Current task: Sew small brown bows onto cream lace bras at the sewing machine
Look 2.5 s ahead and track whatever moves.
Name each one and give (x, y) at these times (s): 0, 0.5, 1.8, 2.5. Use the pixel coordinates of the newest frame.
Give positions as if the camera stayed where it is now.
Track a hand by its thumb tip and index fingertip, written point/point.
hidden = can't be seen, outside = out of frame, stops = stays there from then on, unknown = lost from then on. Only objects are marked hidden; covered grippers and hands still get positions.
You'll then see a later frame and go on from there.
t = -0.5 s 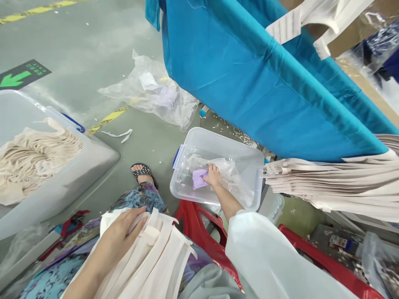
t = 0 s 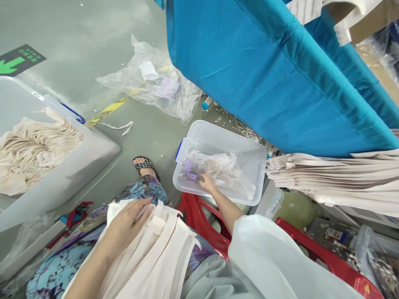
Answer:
purple paper ticket: (190, 170) (190, 165) (133, 202) (122, 208)
left hand: (151, 208)/(152, 202) (147, 205)/(151, 200) (96, 203)/(112, 191) (72, 228)/(108, 204)
right hand: (200, 182)/(197, 177) (189, 175)/(191, 173) (164, 269)/(153, 262) (149, 216)/(151, 207)

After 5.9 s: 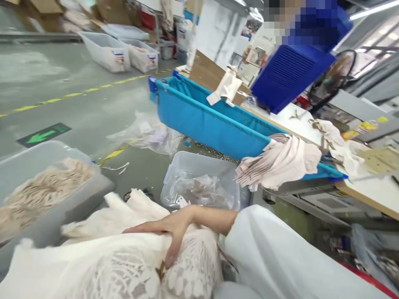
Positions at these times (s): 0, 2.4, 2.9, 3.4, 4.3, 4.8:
clear plastic bag: (201, 190) (188, 177) (177, 199) (168, 189) (150, 184) (165, 209)
purple paper ticket: hidden (178, 207) (180, 275) (151, 285) (114, 277) outside
stack of cream lace bras: (140, 257) hidden hidden (207, 232) (203, 247) (202, 244)

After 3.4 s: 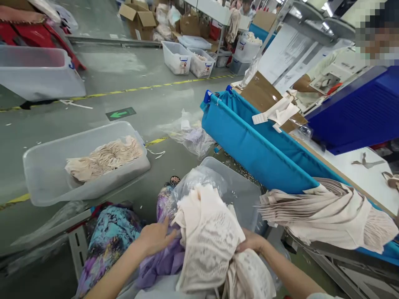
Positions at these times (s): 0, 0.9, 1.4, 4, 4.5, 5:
clear plastic bag: (190, 187) (184, 181) (189, 207) (212, 194) (217, 196) (139, 191)
purple paper ticket: (160, 264) (143, 244) (157, 281) hidden hidden (140, 240)
stack of cream lace bras: (215, 245) (212, 259) (208, 253) hidden hidden (187, 187)
left hand: (175, 228)/(169, 224) (169, 198)/(167, 203) (154, 249)/(166, 239) (192, 224)/(200, 216) (218, 236)/(221, 238) (88, 190)/(99, 178)
right hand: (230, 248)/(219, 231) (235, 280)/(204, 228) (223, 241)/(207, 219) unknown

